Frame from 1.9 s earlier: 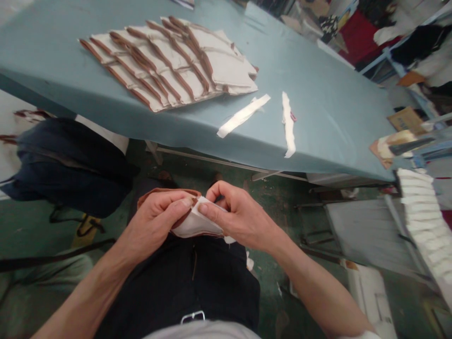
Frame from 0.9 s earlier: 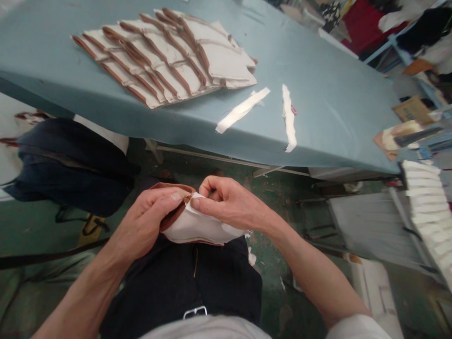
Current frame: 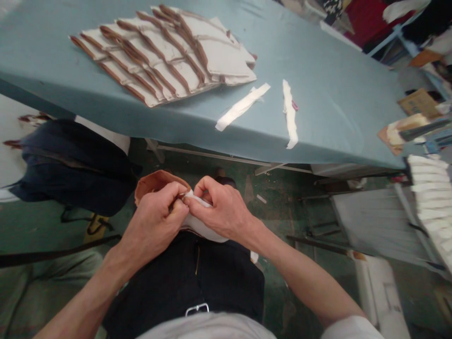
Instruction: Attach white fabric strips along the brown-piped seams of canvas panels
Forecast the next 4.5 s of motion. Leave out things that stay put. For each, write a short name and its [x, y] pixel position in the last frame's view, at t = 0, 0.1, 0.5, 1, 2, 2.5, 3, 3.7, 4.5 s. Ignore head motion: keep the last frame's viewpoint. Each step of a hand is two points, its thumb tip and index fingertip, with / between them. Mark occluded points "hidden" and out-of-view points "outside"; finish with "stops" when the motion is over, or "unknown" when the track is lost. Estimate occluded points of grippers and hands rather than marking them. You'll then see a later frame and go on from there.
brown-piped canvas panel: [177, 200] [176, 200] [177, 205] [184, 205] [200, 212] [192, 205] [198, 208] [200, 217] [204, 218]
white fabric strip: [199, 204] [201, 216] [196, 211] [197, 210] [216, 220] [209, 235] [211, 245] [206, 245] [212, 252]
left hand: [182, 201]/[187, 209] [182, 202]/[187, 210] [186, 205]/[194, 209] [187, 204]/[197, 207] [200, 196]/[212, 197] [192, 197]/[209, 201] [193, 213]/[202, 219] [193, 221]/[206, 226] [195, 226]/[200, 233]
right hand: [183, 201]/[199, 203] [181, 202]/[198, 204] [183, 203]/[203, 206] [188, 195]/[204, 207] [217, 225]/[231, 234] [247, 248]/[249, 258] [202, 220]/[211, 211] [197, 218]/[215, 223] [222, 225]/[226, 234]

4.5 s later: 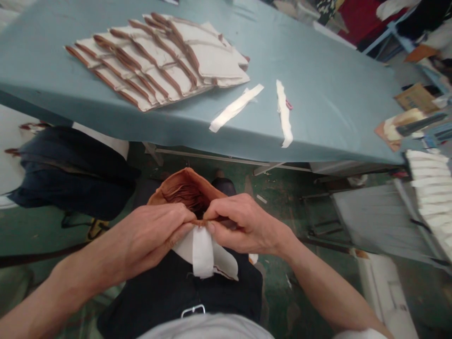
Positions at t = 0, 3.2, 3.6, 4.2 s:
brown-piped canvas panel: [192, 218] outside outside hidden
white fabric strip: [203, 252] outside hidden hidden
left hand: [186, 227]/[192, 234] outside [134, 111]/[130, 104] [178, 66]/[181, 59]

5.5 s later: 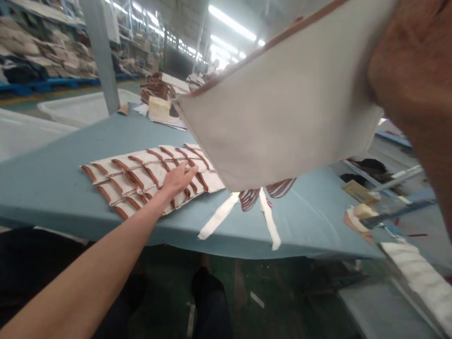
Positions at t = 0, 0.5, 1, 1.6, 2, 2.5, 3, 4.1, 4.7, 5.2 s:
left hand: [201, 169]/[196, 164] [116, 257]/[145, 258] outside outside outside outside outside outside outside outside

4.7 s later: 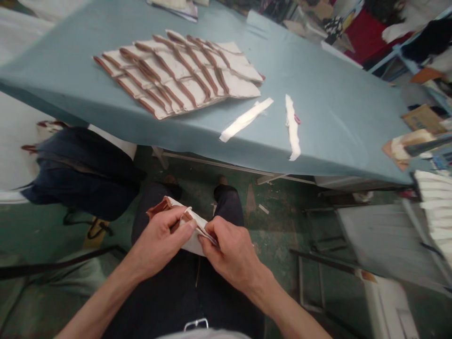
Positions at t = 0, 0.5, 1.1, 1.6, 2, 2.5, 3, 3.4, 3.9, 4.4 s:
brown-piped canvas panel: [189, 229] [186, 221] [204, 195] [195, 160] [210, 160] [210, 164] [212, 172] [206, 174] stops
white fabric strip: hidden hidden [243, 115] [243, 115] [244, 113] [248, 111] [249, 111] [250, 110] [249, 108] [255, 106]
left hand: [198, 221]/[189, 237] [198, 207]/[191, 228] [208, 178]/[203, 195] [207, 150]/[203, 159] [217, 138]/[214, 137] [223, 137]/[225, 136] [225, 138]/[225, 134] [224, 140]/[227, 129] stops
right hand: [206, 235]/[207, 241] [205, 233]/[206, 234] [230, 163]/[232, 160] [224, 139]/[224, 134] [231, 130]/[228, 137] [240, 121]/[237, 129] [241, 119]/[238, 128] [245, 116]/[241, 126] [243, 120]/[237, 126] [251, 108]/[249, 115]

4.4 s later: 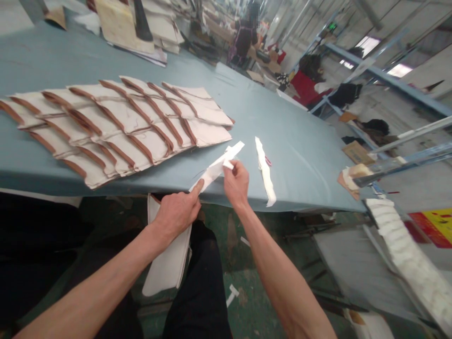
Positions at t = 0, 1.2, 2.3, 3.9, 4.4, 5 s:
brown-piped canvas panel: [168, 254] [189, 238] [195, 230] outside outside outside
white fabric strip: [227, 157] [270, 119] [276, 114] outside hidden outside
left hand: [194, 199]/[198, 181] [193, 200]/[192, 184] [190, 198]/[193, 185] [139, 335]/outside unknown
right hand: [223, 163]/[222, 167] [284, 108]/[283, 111] [289, 97]/[286, 100] unknown

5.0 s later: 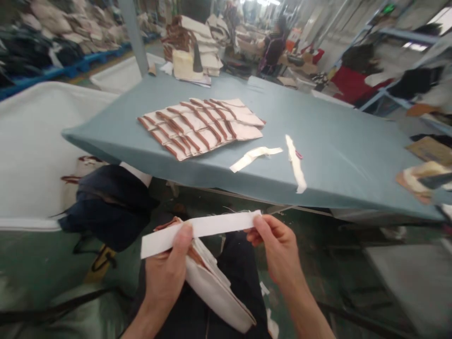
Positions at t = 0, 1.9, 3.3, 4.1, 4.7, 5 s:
brown-piped canvas panel: [205, 281] [227, 257] [221, 269] [206, 264] [203, 262] [203, 261]
white fabric strip: [201, 228] [231, 245] [227, 260] [217, 256] [215, 259] [212, 256]
right hand: [251, 214]/[246, 228] [233, 243]/[233, 247] [230, 248]/[229, 255] [216, 243]/[219, 253] [223, 270]/[221, 274] [222, 260]/[218, 262]

